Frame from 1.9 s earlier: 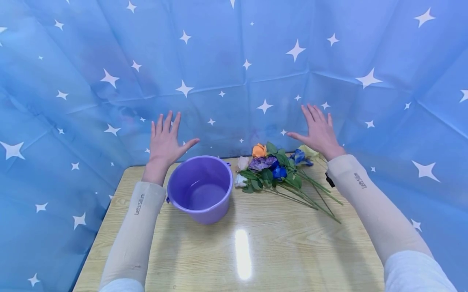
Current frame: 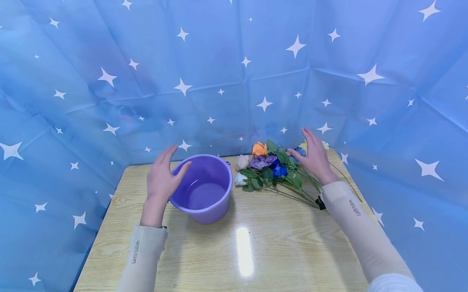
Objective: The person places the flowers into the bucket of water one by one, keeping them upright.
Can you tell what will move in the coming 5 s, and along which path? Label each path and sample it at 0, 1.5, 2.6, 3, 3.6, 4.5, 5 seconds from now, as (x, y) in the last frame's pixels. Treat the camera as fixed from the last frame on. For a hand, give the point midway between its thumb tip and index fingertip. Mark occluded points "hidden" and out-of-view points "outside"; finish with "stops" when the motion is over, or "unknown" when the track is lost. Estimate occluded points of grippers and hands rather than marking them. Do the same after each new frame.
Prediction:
left hand: (189, 153) (181, 180) (181, 190) (182, 192) unknown

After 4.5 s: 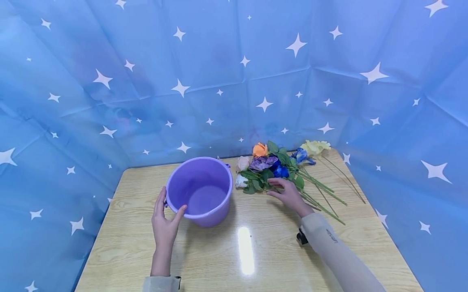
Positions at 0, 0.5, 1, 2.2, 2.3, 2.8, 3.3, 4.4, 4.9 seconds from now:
white rose: (242, 182) (242, 182) (243, 182) (242, 187) (242, 188) (239, 176) (237, 171) (238, 158) (234, 153)
right hand: (273, 187) (273, 189) (273, 189) (272, 192) (272, 192) (270, 187) (268, 183) (271, 171) (267, 167)

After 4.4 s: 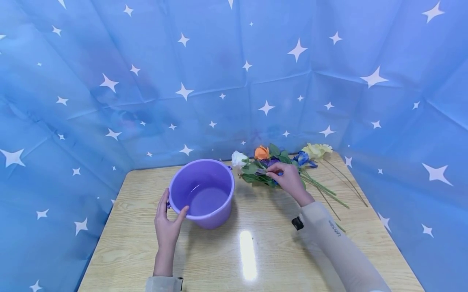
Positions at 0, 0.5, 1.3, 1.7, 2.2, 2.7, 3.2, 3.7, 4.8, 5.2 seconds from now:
white rose: (240, 160) (236, 155) (229, 151) (224, 148) (214, 147) (200, 144) (182, 141) (166, 131) (137, 119) (146, 128)
right hand: (272, 173) (269, 169) (263, 165) (259, 163) (250, 160) (237, 158) (221, 154) (209, 147) (188, 144) (192, 151)

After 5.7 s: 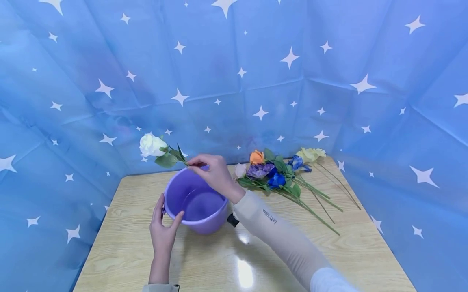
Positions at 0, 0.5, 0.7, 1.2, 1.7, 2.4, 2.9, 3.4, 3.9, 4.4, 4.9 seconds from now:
white rose: (154, 146) (160, 156) (163, 158) (166, 160) (168, 165) (165, 170) (166, 168) (164, 168) (155, 174) stops
right hand: (193, 166) (195, 175) (196, 176) (198, 179) (201, 184) (197, 186) (197, 184) stops

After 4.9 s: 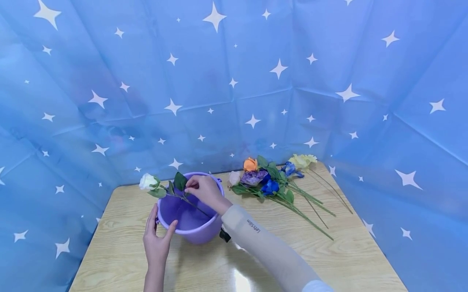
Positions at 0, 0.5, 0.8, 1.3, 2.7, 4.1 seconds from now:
right hand: (191, 189) (197, 181) (205, 177) (221, 173) (288, 179) (300, 204)

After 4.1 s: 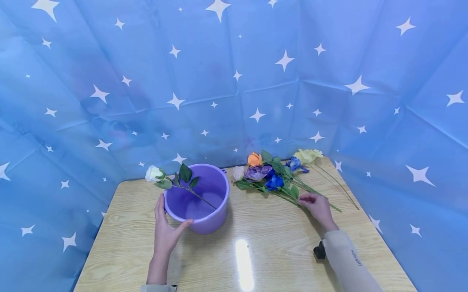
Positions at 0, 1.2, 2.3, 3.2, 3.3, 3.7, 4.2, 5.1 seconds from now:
dark blue rose: (275, 182) (274, 181) (271, 161) (240, 131) (234, 127) (206, 113) (179, 111) (156, 131)
right hand: (305, 200) (304, 200) (301, 183) (270, 155) (264, 151) (238, 140) (213, 139) (193, 154)

